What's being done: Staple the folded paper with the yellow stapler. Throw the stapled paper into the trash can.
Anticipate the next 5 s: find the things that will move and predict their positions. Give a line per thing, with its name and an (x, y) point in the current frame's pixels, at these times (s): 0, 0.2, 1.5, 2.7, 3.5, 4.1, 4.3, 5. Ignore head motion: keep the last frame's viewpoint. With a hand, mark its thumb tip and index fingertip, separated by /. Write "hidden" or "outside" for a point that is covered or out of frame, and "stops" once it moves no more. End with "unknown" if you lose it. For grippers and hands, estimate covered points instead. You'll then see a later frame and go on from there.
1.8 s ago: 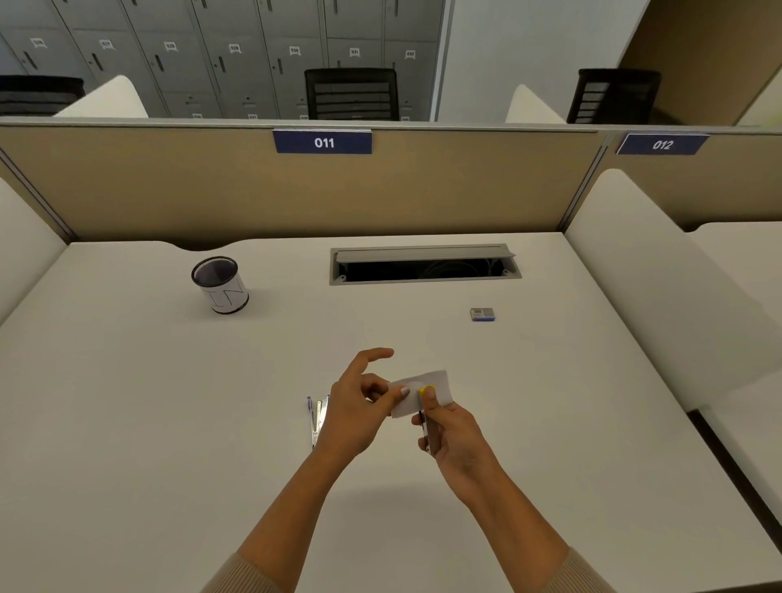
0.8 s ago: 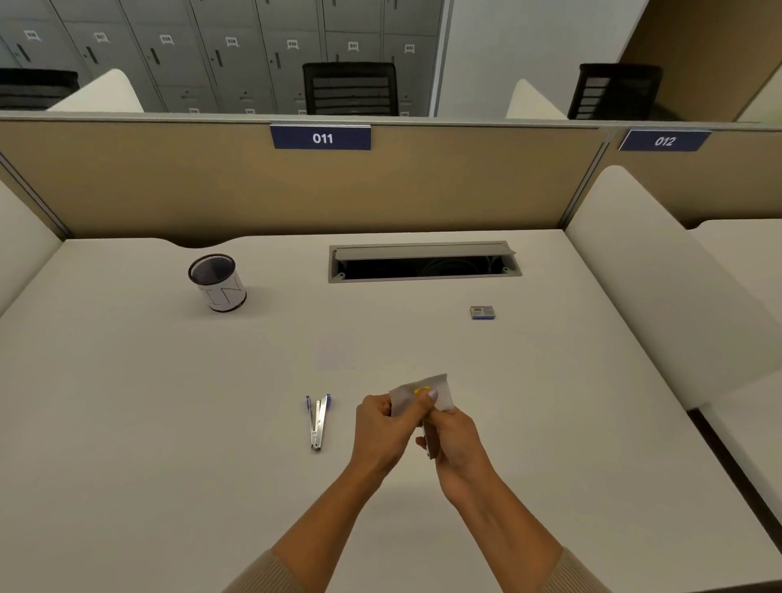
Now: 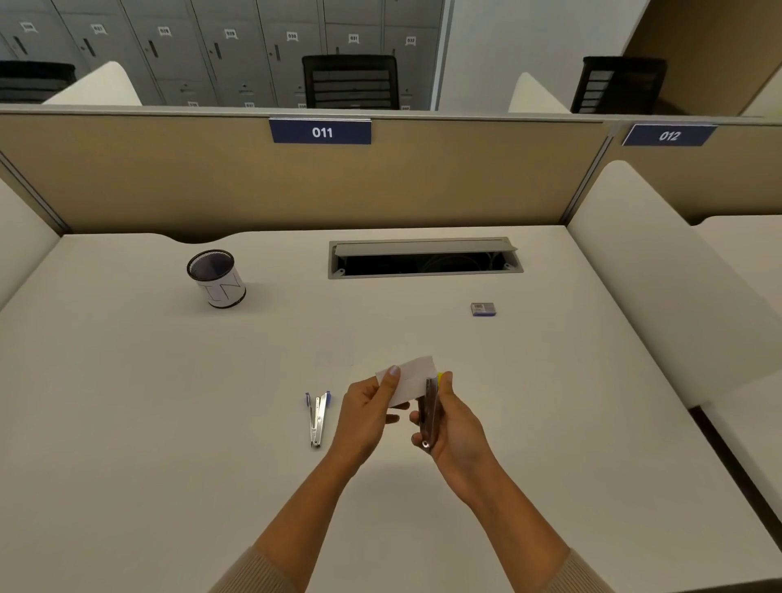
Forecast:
folded white paper: (408, 379) (398, 375) (371, 379) (391, 352) (411, 332) (412, 281) (414, 241) (422, 187)
left hand: (393, 366)/(409, 373) (384, 362)/(395, 364) (354, 365)/(363, 373) (378, 335)/(386, 342) (382, 337)/(392, 334) (381, 264)/(392, 267) (393, 228)/(403, 223) (403, 172)/(404, 164)
right hand: (443, 374)/(408, 382) (435, 377)/(417, 385) (415, 411)/(429, 398) (395, 352)/(395, 356) (408, 354)/(409, 345) (430, 269)/(425, 265) (439, 232)/(431, 224) (439, 181)/(442, 162)

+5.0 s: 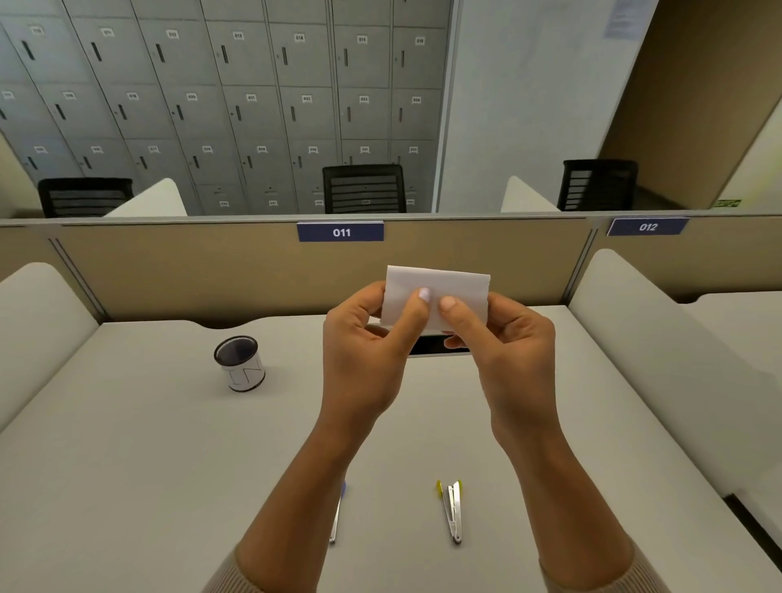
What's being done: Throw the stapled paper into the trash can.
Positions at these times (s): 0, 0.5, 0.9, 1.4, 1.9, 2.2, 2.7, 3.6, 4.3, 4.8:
folded white paper: (436, 300) (437, 301) (439, 293) (434, 308) (419, 306) (426, 321) (425, 346) (319, 362) (240, 336) (234, 346)
left hand: (421, 290)/(420, 279) (421, 291)/(421, 284) (410, 287)/(424, 278) (407, 305)/(418, 298) (426, 341)/(413, 314) (437, 358)/(422, 320) (396, 334)/(394, 323) (277, 427)/(262, 403) (243, 475)/(224, 448) (246, 470)/(226, 444)
right hand: (449, 296)/(451, 282) (440, 290)/(443, 283) (457, 287)/(453, 282) (440, 301)/(445, 293) (424, 334)/(430, 310) (449, 332)/(454, 317) (446, 348)/(448, 335) (339, 364)/(346, 359) (260, 339)/(259, 335) (259, 343)/(248, 341)

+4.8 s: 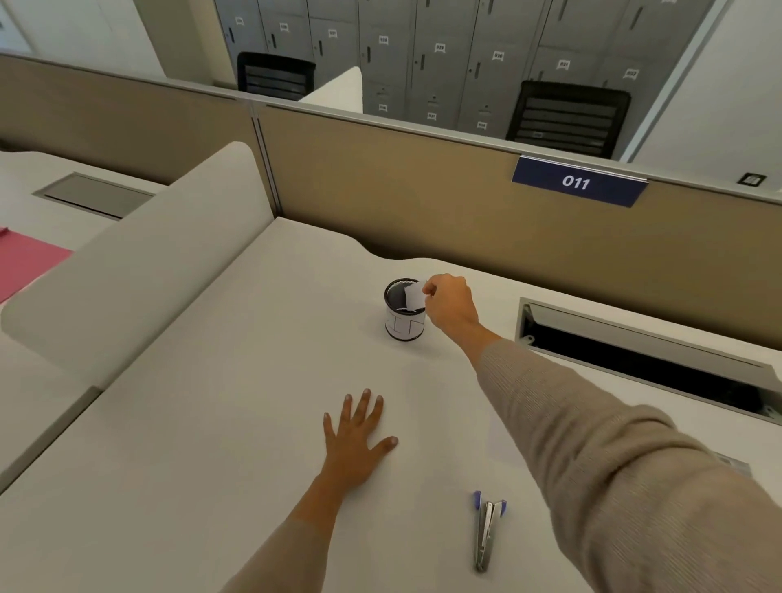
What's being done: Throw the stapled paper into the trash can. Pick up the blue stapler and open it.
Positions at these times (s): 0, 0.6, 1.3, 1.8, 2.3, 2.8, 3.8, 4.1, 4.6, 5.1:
blue-tipped metal stapler: (487, 529) (487, 529) (487, 529) (487, 529) (488, 525) (519, 526) (628, 535) (634, 545) (635, 556) (632, 571)
left hand: (394, 434)/(377, 395) (395, 435)/(377, 394) (406, 484)/(403, 443) (484, 529)/(464, 501) (488, 552)/(479, 544) (534, 562)/(522, 523) (663, 553)/(640, 500) (653, 547)/(643, 501) (676, 556)/(640, 555) (592, 519)/(594, 545)
right hand: (440, 301)/(427, 293) (447, 309)/(440, 303) (555, 459)/(552, 440) (535, 592)/(531, 546) outside/(539, 568) (554, 556)/(557, 525) (655, 526)/(641, 492) (662, 545)/(643, 495) (643, 535)/(641, 504) (704, 535)/(674, 518)

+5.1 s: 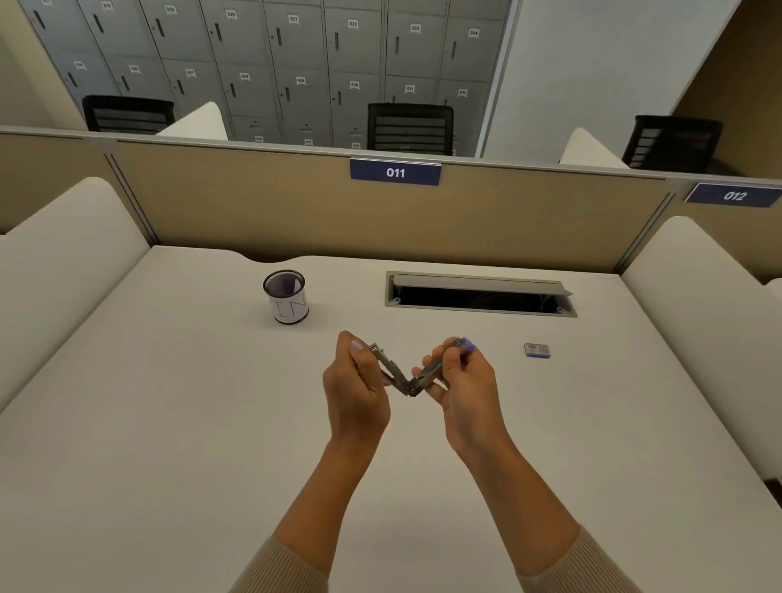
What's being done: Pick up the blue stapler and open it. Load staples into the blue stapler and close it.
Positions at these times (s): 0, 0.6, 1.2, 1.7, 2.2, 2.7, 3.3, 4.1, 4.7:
blue-tipped metal stapler: (411, 381) (413, 351) (403, 363) (398, 371) (389, 386) (392, 382) (394, 384) (398, 381) (400, 379)
left hand: (356, 338)/(371, 360) (333, 337)/(364, 336) (358, 340)/(375, 330) (357, 345)/(385, 341) (380, 341)/(407, 357) (387, 335)/(418, 356) (392, 332)/(416, 353) (391, 329)/(425, 348) (399, 329)/(419, 367)
right hand: (445, 348)/(431, 346) (463, 336)/(466, 321) (445, 367)/(450, 354) (416, 395)/(437, 378) (428, 348)/(430, 339) (394, 343)/(403, 310) (397, 350)/(401, 334) (403, 371)/(410, 354) (462, 339)/(450, 330)

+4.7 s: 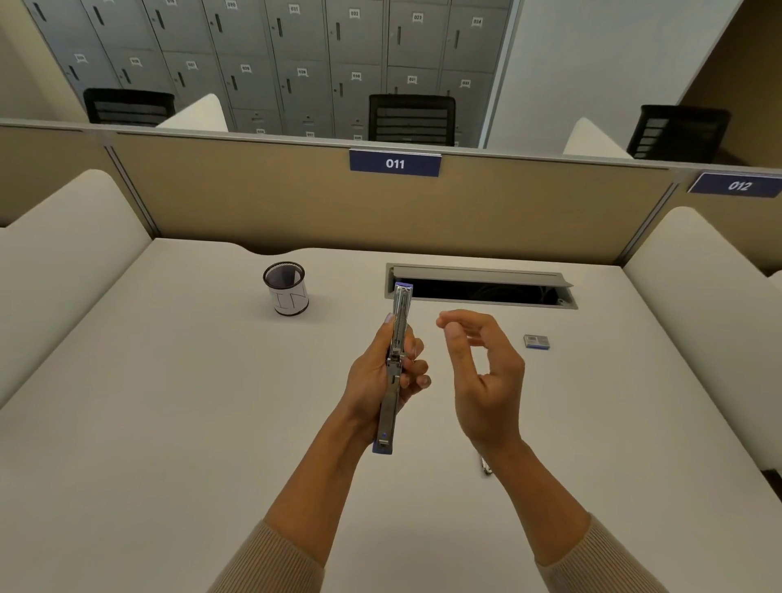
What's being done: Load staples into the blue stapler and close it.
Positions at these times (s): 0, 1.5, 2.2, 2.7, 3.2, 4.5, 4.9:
blue-tipped metal stapler: (395, 367) (383, 387) (387, 400) (384, 397) (385, 402) (297, 377) (278, 370)
left hand: (394, 318)/(414, 355) (390, 340)/(398, 379) (404, 366)/(396, 402) (395, 355)/(404, 390) (396, 360)/(405, 394) (298, 337)/(315, 358) (276, 334)/(292, 352)
right hand: (456, 327)/(445, 318) (415, 379)/(402, 377) (406, 396)/(393, 390) (405, 381)/(412, 375) (402, 381)/(400, 371) (328, 318)/(328, 318) (302, 279)/(301, 281)

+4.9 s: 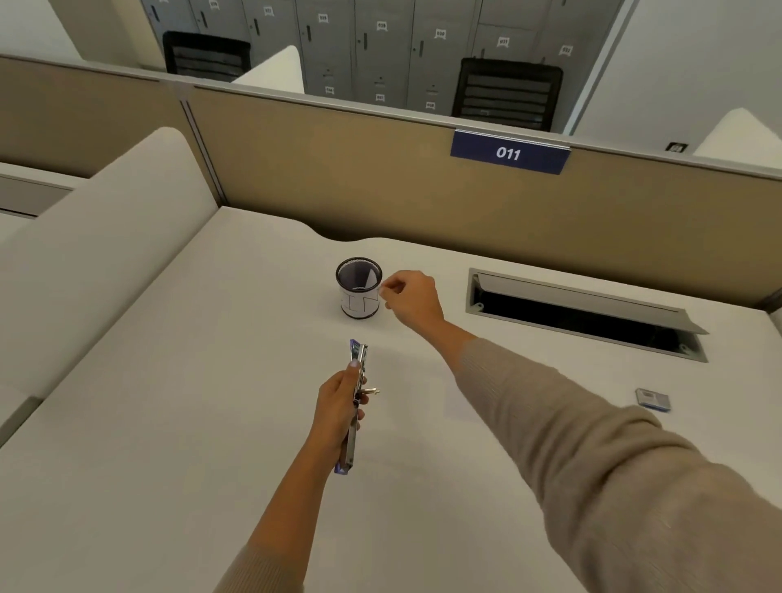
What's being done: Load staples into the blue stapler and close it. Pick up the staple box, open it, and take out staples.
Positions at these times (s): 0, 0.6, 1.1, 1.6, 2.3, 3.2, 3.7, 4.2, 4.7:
blue-tipped metal stapler: (352, 406) (356, 396) (373, 398) (419, 440) (447, 494) stops
small staple box: (653, 399) (653, 399) (653, 399) (653, 399) (653, 399) (653, 399) (653, 399) (653, 400) (628, 421)
left hand: (352, 358)/(368, 382) (355, 353)/(370, 375) (370, 351)/(388, 374) (420, 393)/(433, 414) (442, 460)/(429, 470) (520, 454)/(514, 433) (594, 480)/(583, 433) (606, 492)/(592, 444) (608, 498)/(594, 455)
right hand: (385, 289)/(382, 291) (383, 262)/(376, 259) (406, 302)/(397, 295) (436, 425)/(438, 407) (457, 481)/(450, 479) (575, 457)/(568, 434) (646, 439)/(655, 405) (644, 422)/(646, 389) (638, 436)/(646, 434)

